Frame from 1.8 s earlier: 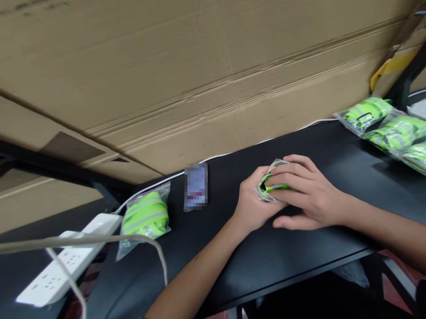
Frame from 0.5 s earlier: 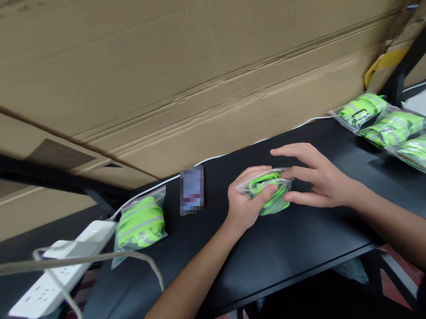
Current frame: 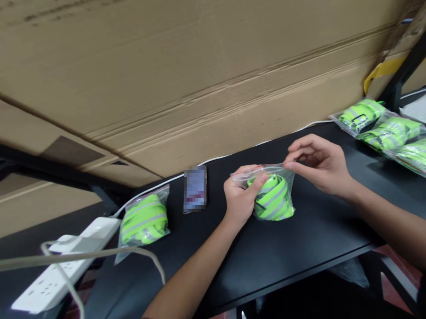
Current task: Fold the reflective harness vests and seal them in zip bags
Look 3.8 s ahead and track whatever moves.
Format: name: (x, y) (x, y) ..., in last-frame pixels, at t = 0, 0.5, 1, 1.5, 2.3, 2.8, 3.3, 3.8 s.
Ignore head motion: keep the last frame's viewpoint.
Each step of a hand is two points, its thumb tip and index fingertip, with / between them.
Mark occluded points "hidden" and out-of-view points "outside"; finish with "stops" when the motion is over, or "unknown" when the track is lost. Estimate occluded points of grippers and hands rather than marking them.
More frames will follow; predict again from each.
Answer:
rolled neon vest in zip bag: (272, 194) (269, 195) (272, 196) (277, 201) (285, 202) (287, 204) (289, 203) (297, 210)
left hand: (268, 173)/(264, 171) (263, 171)/(262, 172) (267, 175)/(266, 175) (275, 179)/(274, 180) (272, 182)/(277, 180) (272, 183)/(277, 181) (273, 183)/(278, 184) (275, 188)/(284, 188)
right hand: (286, 168)/(288, 157) (287, 170)/(288, 170) (288, 174)/(290, 177) (288, 178)/(291, 180) (293, 180)/(293, 185) (292, 180)/(293, 185) (288, 183)/(289, 187) (287, 190)/(291, 191)

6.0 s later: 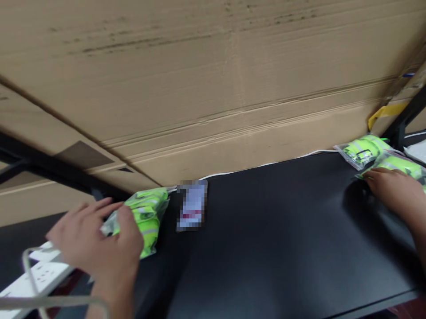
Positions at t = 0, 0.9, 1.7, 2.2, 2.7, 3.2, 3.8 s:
neon reflective harness vest: (398, 167) (290, 208) (274, 186) (270, 190) (270, 201) (274, 207) (264, 198)
clear plastic zip bag: (397, 165) (285, 210) (272, 188) (269, 192) (270, 202) (277, 206) (264, 197)
left hand: (127, 209)/(119, 212) (262, 197)/(260, 194) (266, 203)/(264, 209) (272, 208)/(266, 219) (279, 235)/(278, 243) (261, 202)/(261, 199) (253, 196)/(254, 196)
right hand: (368, 178)/(365, 182) (300, 220)/(278, 196) (269, 215)/(269, 209) (286, 196)/(288, 202) (286, 204)/(279, 196) (286, 198)/(286, 195) (288, 199)/(289, 185)

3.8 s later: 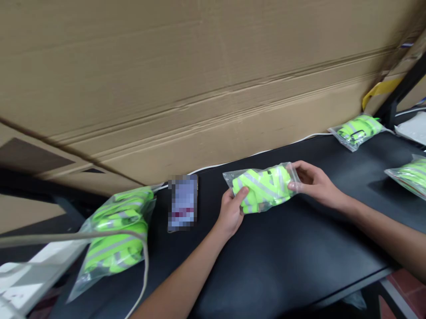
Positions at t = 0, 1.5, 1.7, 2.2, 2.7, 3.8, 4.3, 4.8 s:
neon reflective harness vest: (262, 188) (272, 186) (272, 188) (277, 190) (287, 173) (289, 179) (289, 179) (284, 206)
clear plastic zip bag: (262, 187) (266, 187) (265, 188) (271, 192) (248, 177) (124, 192) (122, 194) (119, 199)
left hand: (249, 188)/(250, 187) (252, 184)/(253, 189) (258, 187)/(258, 191) (266, 191)/(265, 195) (233, 175)/(239, 178) (89, 203)/(66, 216) unknown
right hand: (288, 187)/(287, 172) (288, 181)/(287, 173) (286, 191)/(285, 176) (282, 192)/(285, 175) (296, 169)/(294, 161) (291, 176)/(289, 170) (291, 176)/(289, 170) (292, 213)/(288, 195)

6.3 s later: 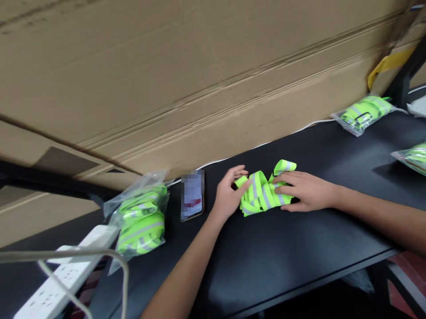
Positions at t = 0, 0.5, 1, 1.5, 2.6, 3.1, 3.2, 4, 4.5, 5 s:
neon reflective harness vest: (265, 192) (266, 188) (264, 186) (264, 183) (267, 187) (269, 194) (272, 201) (266, 185) (269, 196) (270, 201)
left hand: (249, 180)/(245, 168) (267, 202)/(262, 191) (246, 167)/(252, 167) (257, 201)/(252, 181) (255, 209)/(252, 202) (255, 232)/(265, 225) (255, 247)/(270, 237) (267, 219)/(268, 203) (271, 246)/(278, 234) (278, 226)/(276, 216)
right hand: (284, 207)/(275, 195) (282, 207)/(276, 193) (271, 173)/(271, 165) (279, 190)/(275, 175) (287, 202)/(285, 192) (298, 214)/(288, 214) (303, 229)/(292, 225) (293, 210)/(281, 202) (306, 236)/(301, 231) (294, 228)/(292, 197)

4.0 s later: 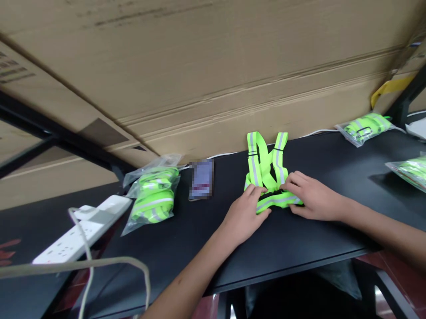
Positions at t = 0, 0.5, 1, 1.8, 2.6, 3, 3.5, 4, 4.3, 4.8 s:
neon reflective harness vest: (269, 177) (270, 187) (271, 188) (269, 194) (270, 190) (270, 191) (271, 192) (272, 200) (274, 207) (279, 206)
left hand: (266, 207)/(268, 193) (267, 229)/(274, 220) (276, 212)/(275, 203) (218, 229)/(212, 221) (269, 220)/(257, 195) (269, 221)/(267, 192) (302, 243)/(278, 204) (304, 254)/(284, 217) (304, 269)/(288, 232) (287, 263)/(283, 236)
right hand: (290, 201)/(280, 193) (300, 224)/(295, 219) (290, 213)/(292, 184) (352, 211)/(364, 185) (277, 222)/(276, 196) (282, 210)/(280, 193) (273, 199)/(271, 180) (273, 209)/(268, 184) (292, 246)/(283, 227) (307, 265)/(301, 248)

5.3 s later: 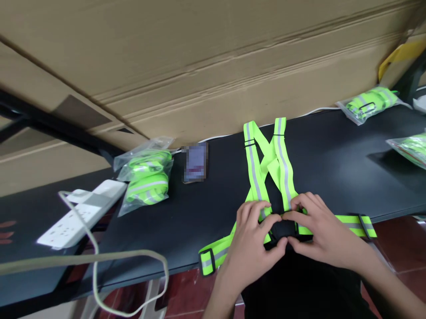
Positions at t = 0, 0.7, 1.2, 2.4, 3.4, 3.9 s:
neon reflective harness vest: (271, 185) (273, 184) (277, 186) (282, 197) stops
left hand: (280, 236)/(281, 223) (280, 245)/(279, 229) (276, 228)/(276, 217) (275, 234)/(273, 217) (280, 234)/(276, 220) (280, 235)/(278, 221)
right hand: (289, 236)/(282, 223) (302, 238)/(292, 229) (304, 221)/(297, 211) (306, 223)/(296, 212) (307, 232)/(300, 220) (305, 237)/(297, 219)

